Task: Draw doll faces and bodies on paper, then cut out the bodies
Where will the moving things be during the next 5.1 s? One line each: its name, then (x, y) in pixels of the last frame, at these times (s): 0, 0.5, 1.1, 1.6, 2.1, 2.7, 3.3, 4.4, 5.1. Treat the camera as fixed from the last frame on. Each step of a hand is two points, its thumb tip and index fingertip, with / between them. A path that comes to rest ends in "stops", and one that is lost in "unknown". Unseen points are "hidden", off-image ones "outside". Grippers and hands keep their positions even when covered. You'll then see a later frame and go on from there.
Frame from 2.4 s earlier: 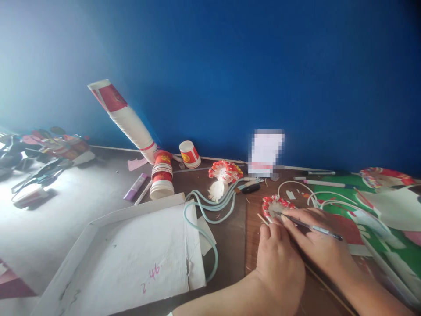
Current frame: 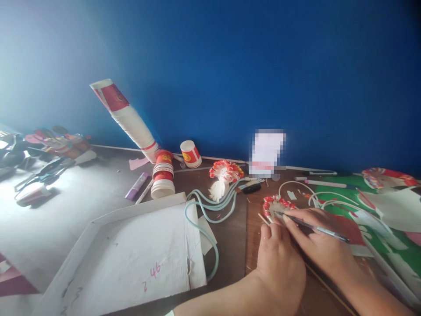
silver pen-shaped craft knife: (315, 228) (344, 235) (346, 224) (351, 232) (358, 235) (321, 238) (316, 236) stops
left hand: (293, 251)/(290, 227) (289, 249)/(284, 226) (286, 247)/(280, 228) (290, 249)/(283, 236) (281, 247)/(277, 233) (284, 250)/(281, 234) (285, 248)/(281, 235) (286, 247)/(281, 236) (287, 246)/(281, 231)
right hand: (288, 216)/(286, 216) (308, 217)/(307, 210) (312, 208)/(312, 202) (312, 213)/(311, 207) (317, 220)/(311, 213) (300, 227)/(295, 220) (293, 227)/(289, 221) stops

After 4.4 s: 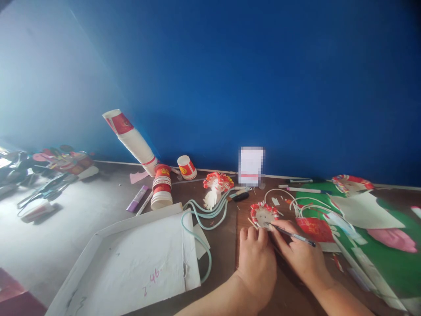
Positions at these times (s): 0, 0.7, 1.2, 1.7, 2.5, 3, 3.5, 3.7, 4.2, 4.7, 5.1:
left hand: (271, 249)/(267, 239) (272, 247)/(267, 234) (271, 247)/(267, 233) (269, 245)/(266, 229) (270, 247)/(269, 232) (270, 246)/(268, 232) (270, 247)/(268, 230) (270, 247)/(267, 230) (271, 247)/(267, 230) (271, 248)/(267, 231) (271, 249)/(268, 234)

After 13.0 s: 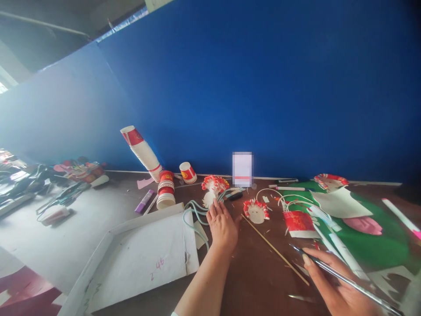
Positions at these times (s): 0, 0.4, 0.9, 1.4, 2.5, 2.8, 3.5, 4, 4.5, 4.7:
silver pen-shaped craft knife: (339, 276) (329, 270) (331, 274) (330, 276) (335, 289) (334, 288) (406, 278) (351, 273) (353, 271) (336, 243)
bunch of white markers: (338, 248) (338, 248) (338, 248) (338, 248) (338, 248) (338, 248) (338, 248) (337, 252) (329, 261) (329, 261)
left hand: (237, 215)/(220, 202) (237, 215)/(221, 202) (239, 217)/(228, 204) (245, 225)/(246, 217) (254, 233)/(262, 228) (267, 252)/(275, 250) stops
right hand: (309, 261)/(305, 253) (304, 259)/(302, 252) (306, 261)/(302, 253) (306, 264)/(303, 255) (304, 269)/(298, 260) (312, 261)/(301, 241) (371, 250)/(371, 240) (327, 255)/(327, 240) (330, 248)/(328, 234) (324, 235)/(318, 214)

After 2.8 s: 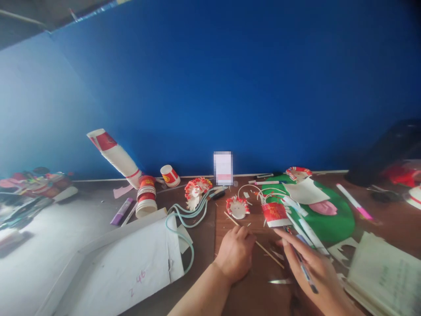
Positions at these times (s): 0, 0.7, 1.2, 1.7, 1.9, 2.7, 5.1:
silver pen-shaped craft knife: (303, 267) (354, 247) (316, 251) (318, 249) (304, 227) (354, 204) hidden
flattened paper cup sheet: (305, 191) (305, 191) (305, 191) (305, 191) (305, 191) (336, 177) (377, 201)
bunch of white markers: (306, 232) (306, 232) (303, 234) (296, 241) stops
right hand: (285, 246)/(276, 230) (329, 228)/(329, 220) (298, 239)/(297, 225) (300, 232)/(298, 220) (295, 221)/(290, 203) (351, 187)/(351, 184) unknown

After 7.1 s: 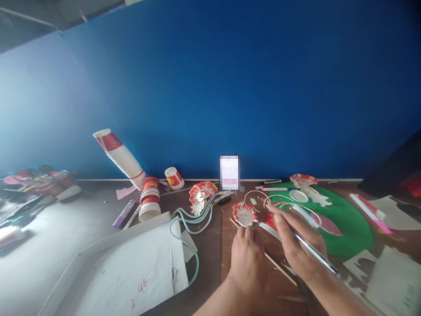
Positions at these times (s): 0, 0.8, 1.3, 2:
silver pen-shaped craft knife: (309, 247) (274, 236) (268, 232) (268, 232)
right hand: (277, 217)/(268, 205) (256, 223)/(257, 220) (254, 223)/(255, 221) (252, 221)/(254, 221)

